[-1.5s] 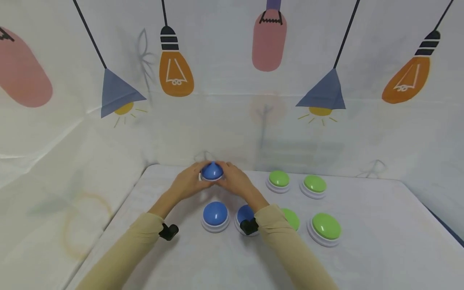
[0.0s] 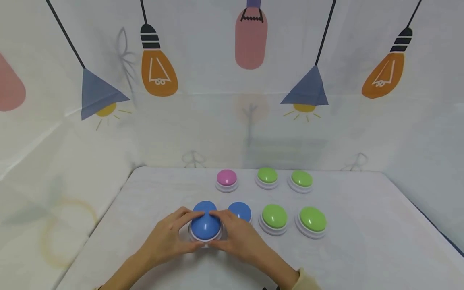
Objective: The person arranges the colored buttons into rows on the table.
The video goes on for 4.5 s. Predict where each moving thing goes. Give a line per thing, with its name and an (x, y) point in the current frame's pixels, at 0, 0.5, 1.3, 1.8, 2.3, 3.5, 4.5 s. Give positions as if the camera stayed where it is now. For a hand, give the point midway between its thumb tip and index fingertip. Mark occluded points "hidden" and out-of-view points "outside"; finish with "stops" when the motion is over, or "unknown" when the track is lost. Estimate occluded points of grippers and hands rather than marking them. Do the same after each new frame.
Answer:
blue button: (205, 228) (201, 242) (198, 252) stops
left hand: (203, 233) (199, 246) (197, 256) (196, 256) (199, 254) (218, 193) (224, 170)
right hand: (209, 231) (206, 246) (203, 256) (203, 257) (204, 252) (232, 185) (230, 169)

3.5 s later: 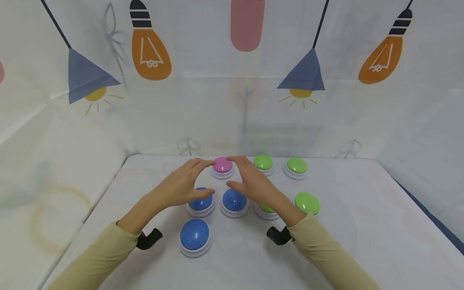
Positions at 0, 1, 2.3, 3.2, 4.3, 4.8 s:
left hand: (213, 180) (220, 158) (223, 167) (223, 168) (222, 162) (223, 173)
right hand: (227, 173) (225, 158) (225, 167) (226, 167) (227, 161) (230, 172)

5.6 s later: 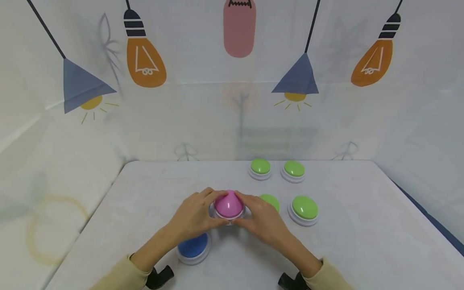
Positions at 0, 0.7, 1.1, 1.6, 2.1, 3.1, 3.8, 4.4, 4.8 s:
pink button: (229, 206) (235, 234) (236, 236) (235, 243) stops
left hand: (228, 211) (234, 237) (236, 240) (235, 245) (235, 247) (233, 247) (238, 228) (258, 185) (258, 170)
right hand: (235, 210) (239, 236) (239, 238) (236, 243) (235, 245) (240, 246) (251, 218) (259, 180) (265, 165)

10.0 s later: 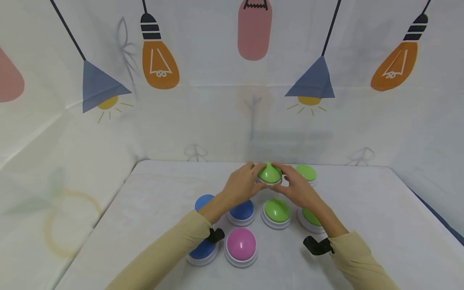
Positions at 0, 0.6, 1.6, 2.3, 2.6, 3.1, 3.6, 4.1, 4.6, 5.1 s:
green button: (270, 175) (276, 187) (283, 219) (284, 237) (284, 240) (284, 244) (283, 249) stops
left hand: (267, 177) (274, 190) (281, 224) (282, 242) (282, 245) (280, 248) (279, 253) stops
right hand: (274, 176) (282, 192) (289, 225) (288, 243) (288, 247) (286, 252) (285, 257) (285, 259) (283, 259) (282, 256)

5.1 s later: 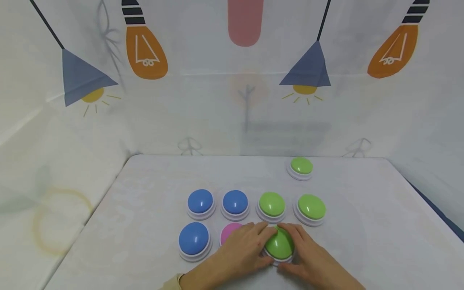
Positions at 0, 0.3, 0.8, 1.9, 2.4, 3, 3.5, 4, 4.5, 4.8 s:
left hand: (277, 248) (284, 248) (294, 226) (307, 168) (302, 167) (303, 169) (300, 168) (299, 168) (297, 164) (294, 160)
right hand: (278, 250) (280, 247) (294, 228) (307, 166) (308, 166) (309, 170) (308, 168) (306, 169) (305, 165) (304, 161)

